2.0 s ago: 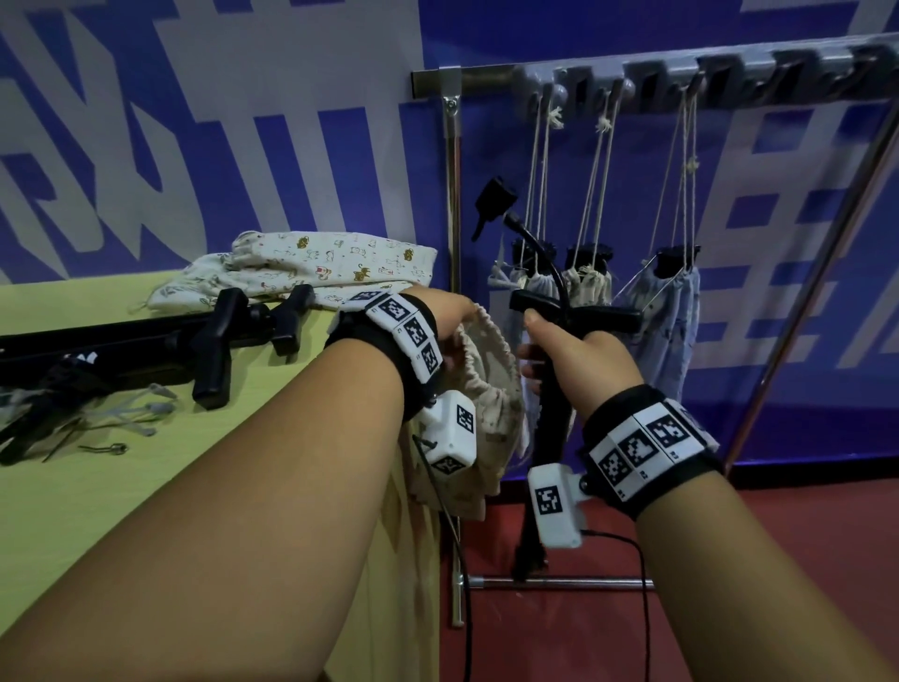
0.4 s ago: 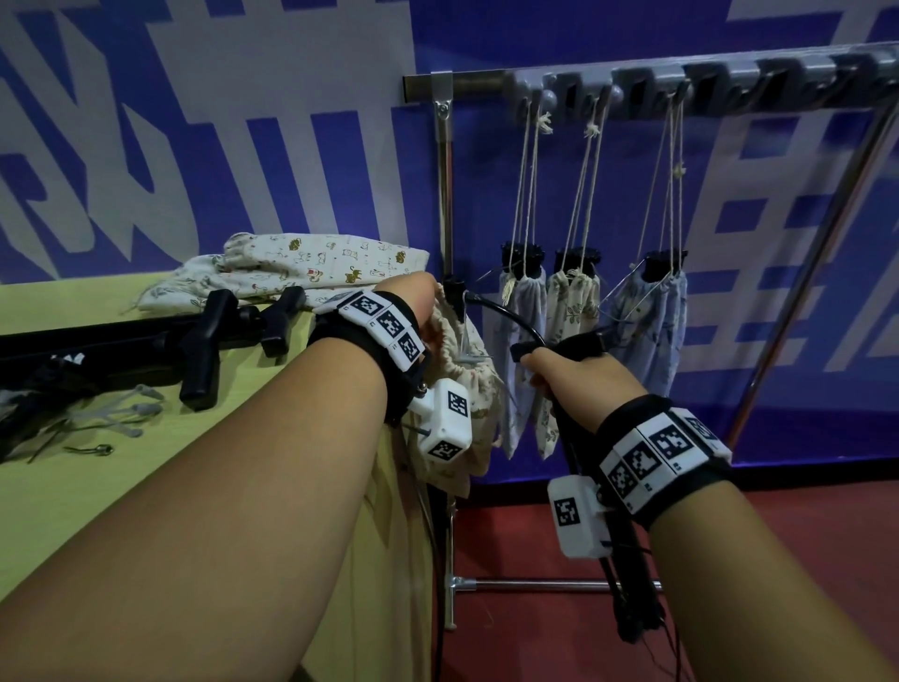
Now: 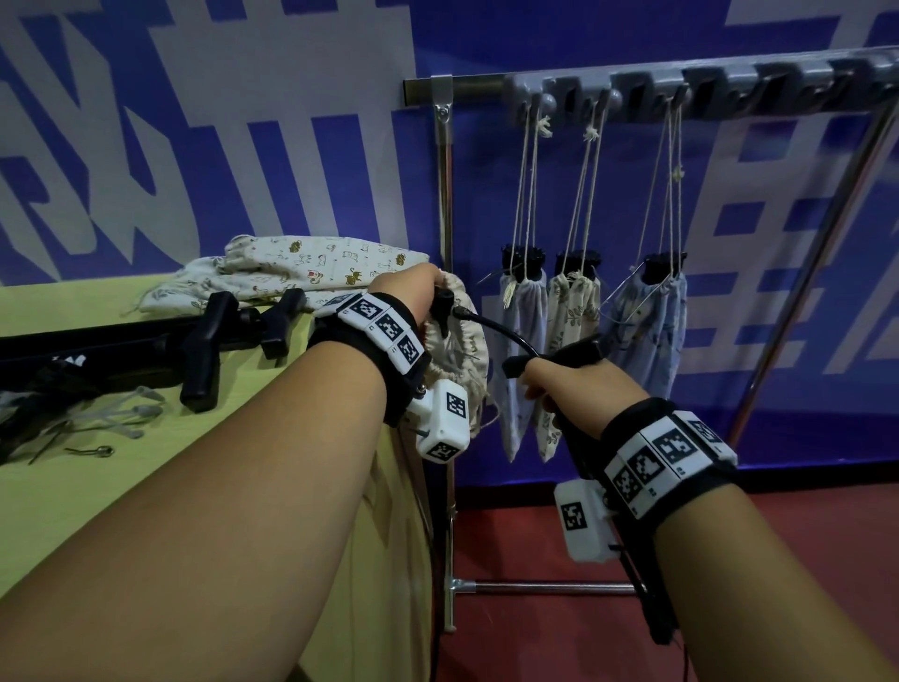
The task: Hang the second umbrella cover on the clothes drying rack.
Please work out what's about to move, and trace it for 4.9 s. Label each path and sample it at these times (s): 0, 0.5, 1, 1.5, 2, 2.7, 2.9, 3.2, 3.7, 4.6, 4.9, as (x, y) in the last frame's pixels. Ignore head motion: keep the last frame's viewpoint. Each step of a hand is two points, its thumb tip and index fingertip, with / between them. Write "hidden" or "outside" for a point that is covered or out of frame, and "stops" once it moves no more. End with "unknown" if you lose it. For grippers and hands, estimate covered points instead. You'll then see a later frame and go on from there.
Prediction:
black hand pump with hose: (596, 464) (581, 473) (533, 490) (525, 488) (510, 480) (524, 409) (534, 340) (525, 337) (514, 316) (516, 337) (513, 351)
beige patterned drawstring bag: (468, 368) (459, 396) (462, 392) (483, 387) (490, 369) (491, 416) (495, 418) (496, 428) (512, 445) (510, 420) (511, 427)
left hand: (449, 279)/(444, 290) (455, 302)/(449, 310) (487, 321)/(472, 333) (536, 328)/(535, 340) (512, 325)/(514, 304) (497, 344)/(503, 344) (496, 340)/(502, 342) (499, 363)/(513, 341) (505, 354)/(523, 306) (499, 364)/(517, 326) (501, 330)/(505, 322)
right hand: (521, 368)/(526, 395) (514, 342)/(532, 387) (470, 376)/(483, 400) (494, 375)/(500, 387) (489, 398)/(495, 411) (509, 353)/(489, 358) (529, 336)/(509, 347) (532, 346)/(513, 344) (540, 353)/(527, 360) (555, 350)/(555, 365) (556, 353)/(549, 362)

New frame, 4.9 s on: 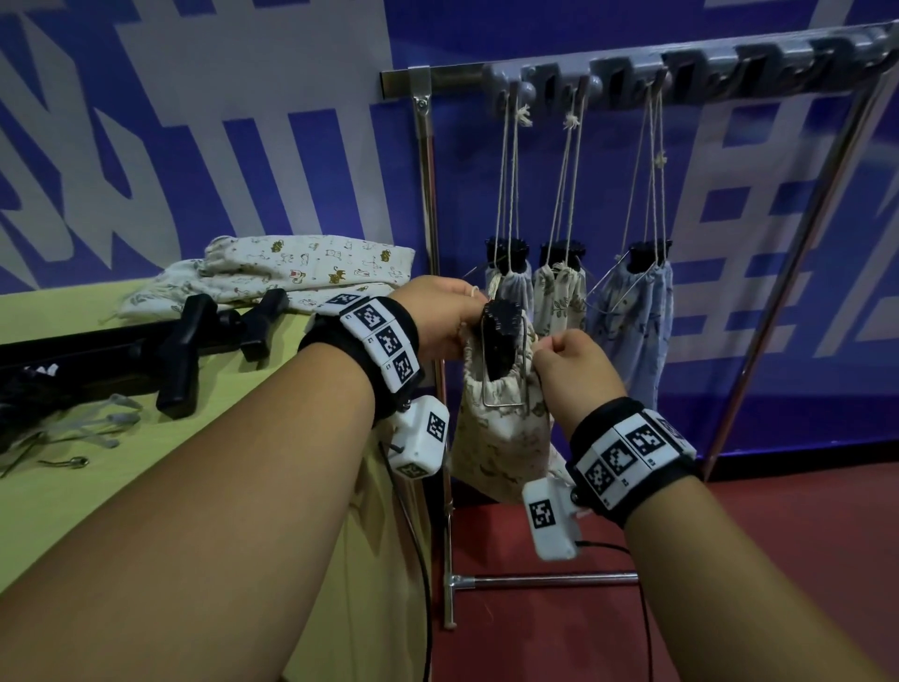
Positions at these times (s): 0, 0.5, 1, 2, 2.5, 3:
black hand pump with hose: (500, 345) (480, 339) (454, 354) (476, 378) (477, 377) (501, 417)
beige patterned drawstring bag: (500, 422) (486, 430) (499, 452) (499, 471) (492, 458) (518, 501)
left hand: (487, 324)/(490, 315) (470, 296)/(479, 297) (460, 271)/(471, 291) (449, 260)/(462, 265) (490, 315)/(480, 222) (513, 370)/(539, 301)
right hand: (543, 345)/(537, 355) (494, 373)/(499, 344) (500, 362)/(483, 352) (541, 369)/(529, 376) (517, 345)/(500, 338) (531, 323)/(525, 312)

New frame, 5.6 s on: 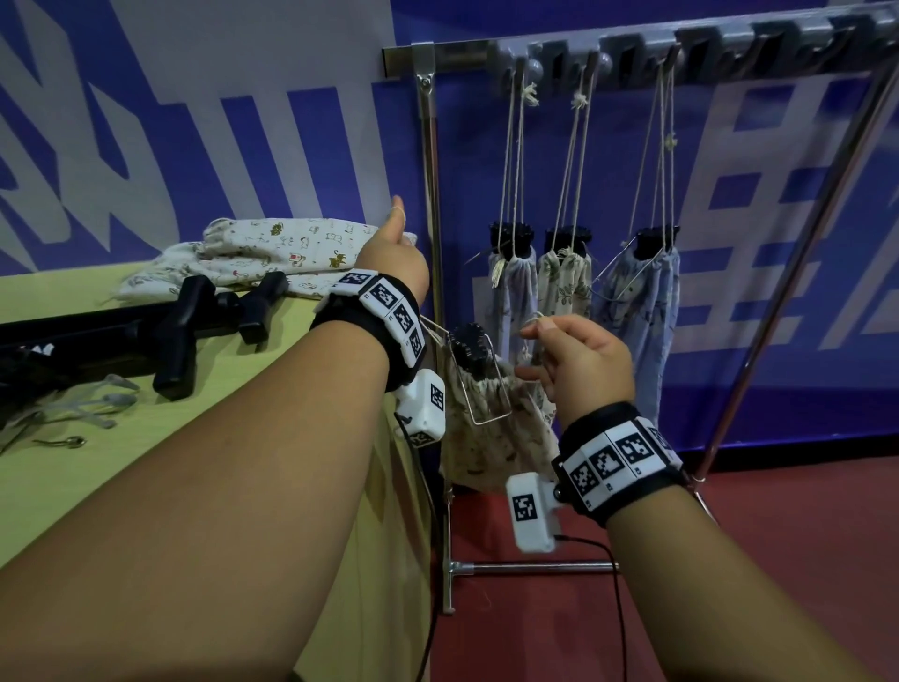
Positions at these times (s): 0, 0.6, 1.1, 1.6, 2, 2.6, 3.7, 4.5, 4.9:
black hand pump with hose: (475, 354) (485, 367) (498, 398) (509, 422) (511, 418) (507, 425) (519, 428) (786, 322) (857, 257)
beige patterned drawstring bag: (494, 436) (476, 459) (516, 457) (524, 531) (513, 505) (523, 528) (532, 545) (834, 512) outside
left hand: (406, 243)/(400, 199) (395, 234)/(395, 207) (467, 240)/(465, 242) (518, 257)/(509, 292) (515, 266)/(510, 287) (535, 297)/(538, 269) (550, 307)/(554, 299) (783, 141)/(793, 132) (848, 85)/(843, 91)
right hand: (543, 328)/(524, 338) (518, 334)/(502, 346) (532, 306)/(509, 298) (533, 304)/(513, 305) (526, 295)/(515, 300) (528, 307)/(513, 314) (555, 305)/(557, 331) (819, 143)/(811, 154) (891, 73)/(869, 90)

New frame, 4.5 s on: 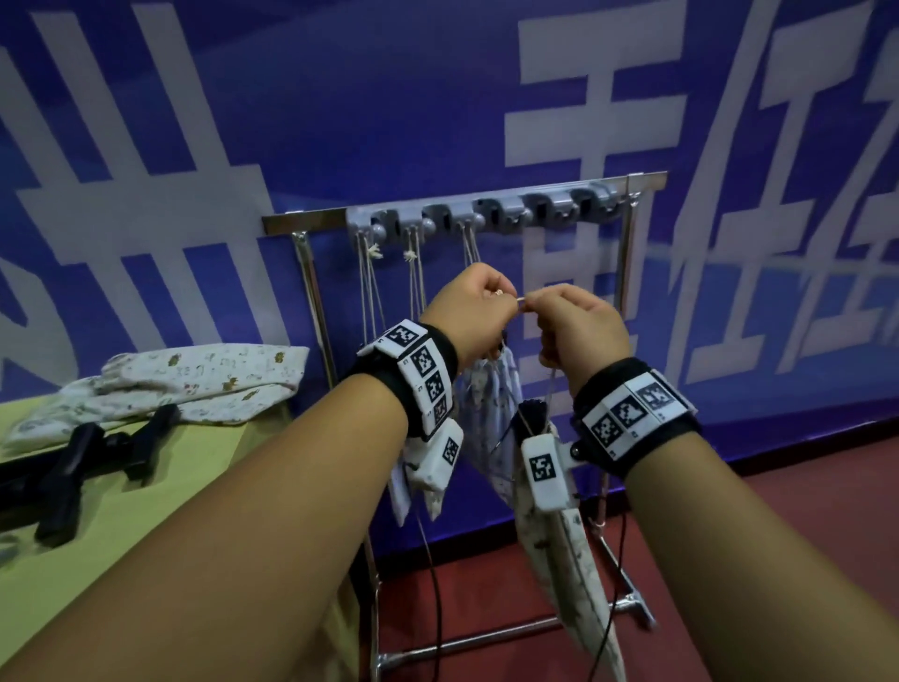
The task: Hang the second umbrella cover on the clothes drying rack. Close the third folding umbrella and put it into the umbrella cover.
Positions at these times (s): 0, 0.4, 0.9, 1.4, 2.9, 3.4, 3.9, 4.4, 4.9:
black hand pump with hose: (531, 420) (586, 364) (543, 303) (531, 329) hidden hidden hidden hidden hidden
beige patterned drawstring bag: (565, 555) (624, 497) (552, 401) (544, 440) hidden hidden hidden hidden hidden
black hand pump with hose: (21, 499) hidden hidden hidden outside outside outside outside outside
left hand: (507, 305)/(513, 298) (557, 257)/(555, 261) (522, 202)/(519, 206) (500, 235)/(516, 241) outside unknown
right hand: (531, 303)/(523, 313) (580, 250)/(572, 258) (541, 203)/(535, 221) (528, 244)/(524, 254) outside unknown

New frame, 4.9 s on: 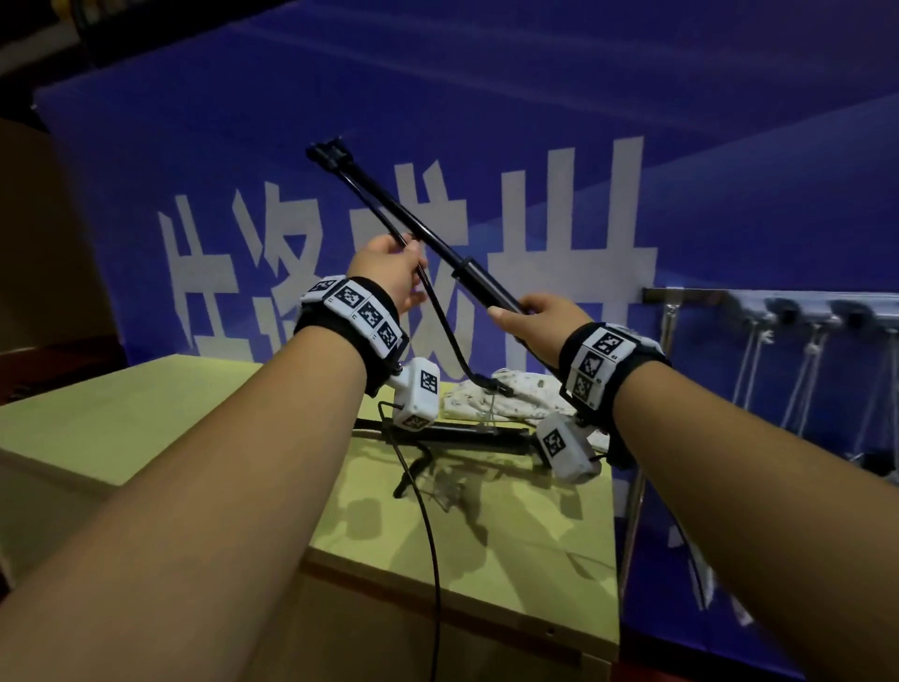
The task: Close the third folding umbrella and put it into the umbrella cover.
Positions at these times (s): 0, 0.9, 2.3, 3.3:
black hand pump with hose: (475, 278) (746, 312) (786, 487) (755, 458)
left hand: (412, 245)/(419, 241) (706, 271)/(733, 269) (756, 491)/(753, 500) (762, 529)/(754, 515)
right hand: (492, 306)/(505, 320) (761, 325)/(734, 367) (789, 445)/(766, 469) (771, 491)/(757, 471)

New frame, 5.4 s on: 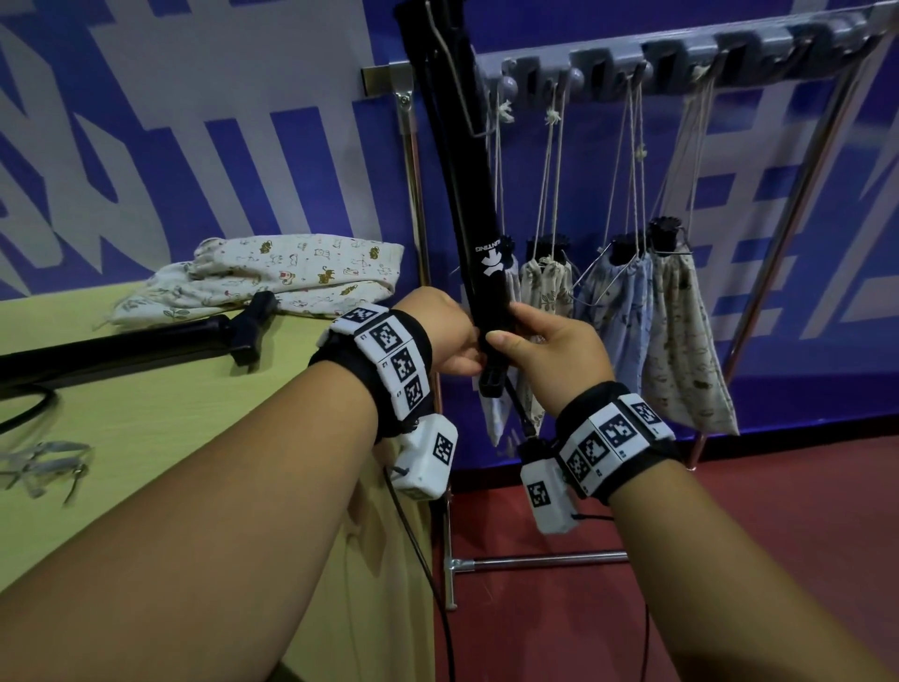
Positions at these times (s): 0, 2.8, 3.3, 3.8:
black hand pump with hose: (473, 211) (419, 293) (439, 340) (452, 392)
left hand: (472, 338)/(476, 330) (450, 387)/(463, 407) unknown
right hand: (494, 335)/(509, 300) (441, 396)/(450, 382) (450, 403)/(445, 417) (462, 383)/(456, 379)

